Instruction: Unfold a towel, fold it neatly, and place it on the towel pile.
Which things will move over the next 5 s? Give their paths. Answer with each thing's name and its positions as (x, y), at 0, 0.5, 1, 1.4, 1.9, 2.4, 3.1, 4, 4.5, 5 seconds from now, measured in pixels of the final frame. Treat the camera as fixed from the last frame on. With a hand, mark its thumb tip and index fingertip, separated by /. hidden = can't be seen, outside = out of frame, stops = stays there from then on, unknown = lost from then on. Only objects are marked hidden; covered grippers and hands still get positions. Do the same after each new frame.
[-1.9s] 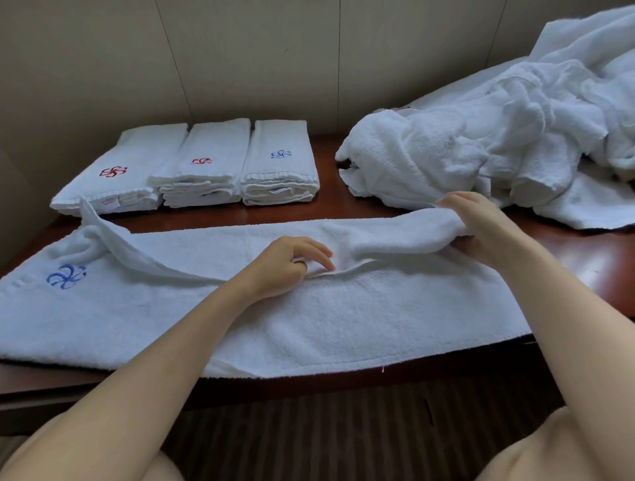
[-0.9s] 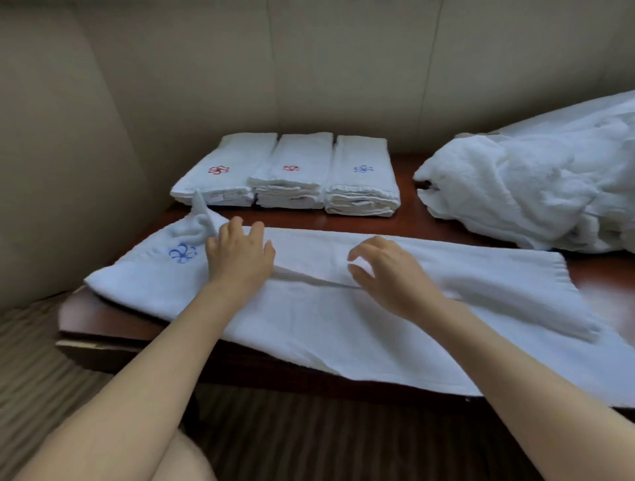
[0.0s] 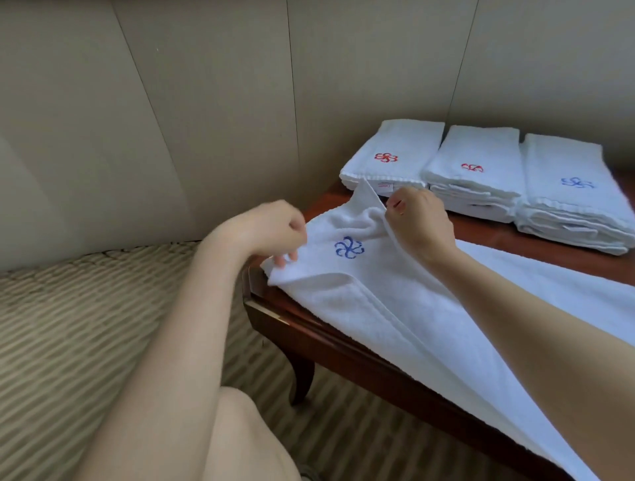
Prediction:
white towel with blue flower logo: (486, 342) (484, 333) (488, 328) (492, 318) (468, 324) (497, 337) (507, 343) (518, 351) (548, 357) (550, 359)
left hand: (290, 233)/(305, 247) (348, 225)/(336, 223) (336, 234)/(319, 216) (311, 244)/(315, 189) (245, 257)/(259, 257) (327, 229)/(333, 216) (339, 237)/(336, 241) (606, 295)/(575, 297) outside/(612, 279) outside
right hand: (395, 206)/(391, 202) (395, 214)/(400, 229) (350, 252)/(351, 240) (355, 251)/(348, 239) (326, 255)/(331, 232) (382, 256)/(393, 238) (433, 265)/(425, 272) outside outside outside

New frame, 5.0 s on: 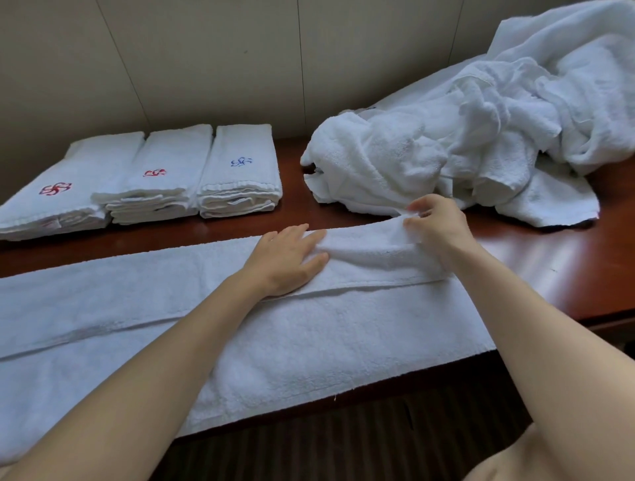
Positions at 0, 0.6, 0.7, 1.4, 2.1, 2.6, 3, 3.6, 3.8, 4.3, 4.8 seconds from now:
white towel with blue flower logo: (233, 317) (231, 318) (230, 321) (197, 318) (172, 328) (145, 339) (153, 328) (178, 270) (191, 269) (204, 275) (211, 268)
left hand: (325, 253)/(326, 226) (320, 252)/(313, 222) (308, 257)/(301, 227) outside outside outside outside outside outside (201, 257)/(215, 238) (220, 229)/(220, 232)
right hand: (411, 214)/(408, 204) (345, 229)/(343, 215) (334, 243)/(334, 227) (38, 309)/(49, 286) (7, 371)/(21, 332) outside outside (126, 240)/(133, 249) (123, 245)/(134, 245) (264, 254)/(266, 253) (398, 211)/(387, 212)

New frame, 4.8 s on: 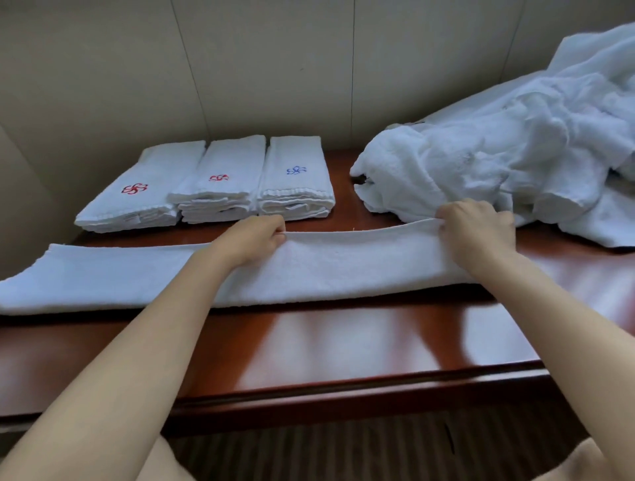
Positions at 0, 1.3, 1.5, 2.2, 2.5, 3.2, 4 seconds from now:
white towel with blue flower logo: (273, 268) (268, 267) (269, 268) (231, 270) (232, 267) (236, 246) (371, 253)
left hand: (283, 232)/(282, 234) (309, 259)/(306, 241) (281, 251)/(277, 229) (67, 279)/(45, 270) (3, 297)/outside (192, 175)/(184, 144) (292, 251)/(291, 231)
right hand: (460, 223)/(446, 224) (352, 252)/(350, 237) (312, 249)/(310, 234) (144, 280)/(153, 260) (143, 278)/(154, 259) (298, 190)/(297, 181) (448, 228)/(450, 216)

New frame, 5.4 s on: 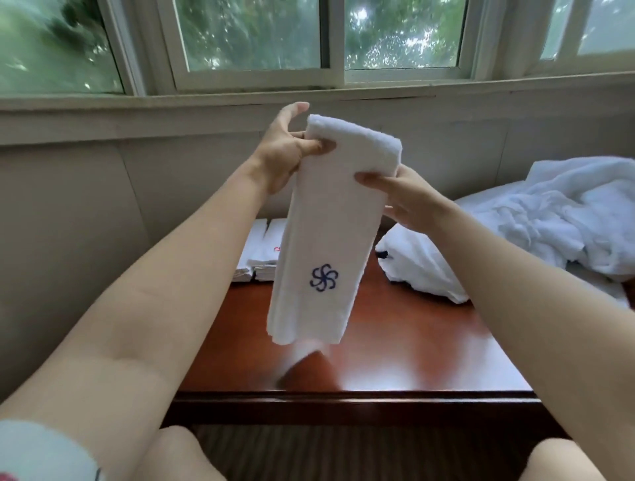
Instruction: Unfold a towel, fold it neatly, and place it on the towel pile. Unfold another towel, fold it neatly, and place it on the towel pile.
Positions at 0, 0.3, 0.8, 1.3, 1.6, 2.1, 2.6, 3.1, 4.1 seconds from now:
white towel with blue flower logo: (327, 233) (328, 226) (344, 212) (332, 233) stops
white towel with purple flower logo: (422, 260) (422, 260) (422, 260) (422, 260) (422, 260) (422, 260) (447, 263) (379, 316) (304, 325)
left hand: (330, 150)/(310, 110) (297, 140)/(289, 139) (332, 237)/(335, 240) (327, 236)/(325, 243) (329, 237)/(318, 242) (364, 238)/(357, 224) (424, 241)/(421, 241) (346, 330)/(339, 325) (242, 302)/(240, 284)
right hand: (354, 180)/(351, 168) (326, 152)/(324, 144) (349, 156)/(347, 155) (333, 224)/(344, 222) (337, 233)/(343, 229) (397, 225)/(398, 215) (460, 229)/(462, 240) (366, 312)/(371, 325) (287, 314)/(296, 303)

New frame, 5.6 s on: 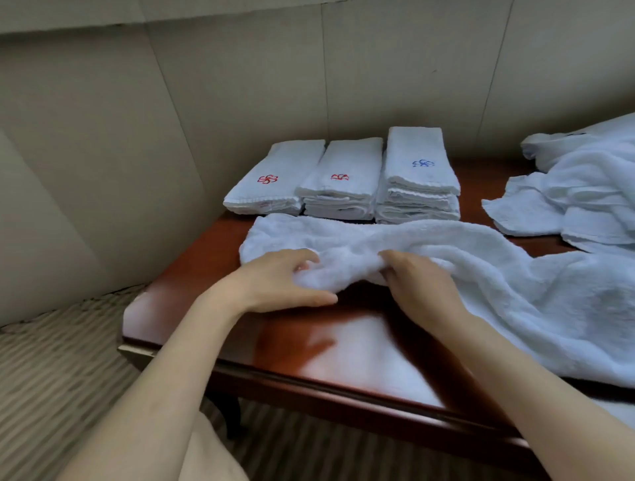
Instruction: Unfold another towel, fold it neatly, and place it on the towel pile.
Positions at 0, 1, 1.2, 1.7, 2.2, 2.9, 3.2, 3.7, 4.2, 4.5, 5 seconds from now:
white towel with purple flower logo: (451, 278) (391, 325) (393, 323) (380, 333) (363, 332) (373, 316) (397, 337) (395, 343) (420, 345) (424, 342) (426, 347)
left hand: (334, 298)/(319, 273) (212, 219)/(217, 234) (246, 270)/(235, 263) (293, 253)/(290, 236) (405, 291)/(390, 260) (462, 250)/(476, 236) (522, 301)/(502, 302) (534, 323)/(505, 295) (550, 311)/(551, 282) (534, 300)/(538, 265) (412, 267)/(396, 243)
right hand: (386, 265)/(383, 265) (367, 244)/(363, 255) (370, 274)/(366, 254) (329, 276)/(322, 260) (517, 283)/(521, 268) (584, 303)/(617, 258) outside (581, 342)/(598, 359) outside/(627, 262) (565, 308)/(565, 286) (502, 290)/(489, 285)

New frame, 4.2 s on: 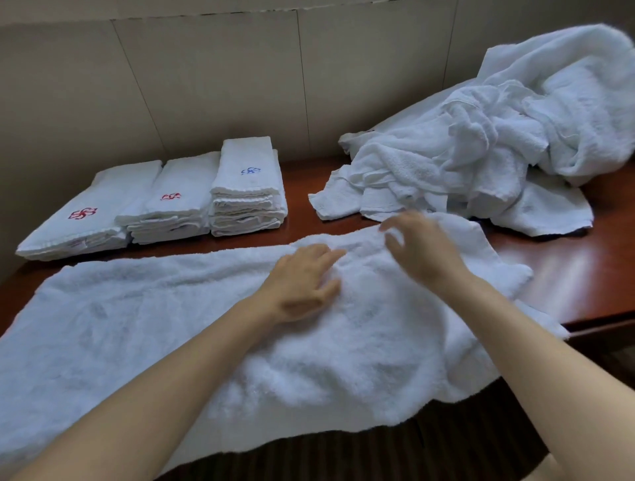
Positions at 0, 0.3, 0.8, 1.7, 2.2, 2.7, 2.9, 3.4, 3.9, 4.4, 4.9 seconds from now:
white towel with purple flower logo: (273, 337) (281, 332) (281, 335) (202, 265) (145, 322) (178, 342) (180, 352) (203, 351) (229, 331) (235, 329) (250, 328)
left hand: (339, 275)/(344, 251) (336, 268)/(338, 239) (240, 269)/(228, 250) (42, 203)/(42, 196) outside (267, 301)/(264, 311) (284, 311)/(270, 328) (232, 268)/(238, 259) (246, 263)/(246, 241) (371, 264)/(367, 242) (387, 285)/(380, 255)
right hand: (388, 235)/(381, 223) (354, 269)/(358, 251) (310, 268)/(305, 266) (276, 185)/(288, 181) (268, 307)/(299, 317) (347, 284)/(371, 305) (376, 247)/(379, 266) (328, 274)/(324, 259) (372, 257)/(381, 226) (399, 279)/(406, 260) (421, 283)/(427, 291)

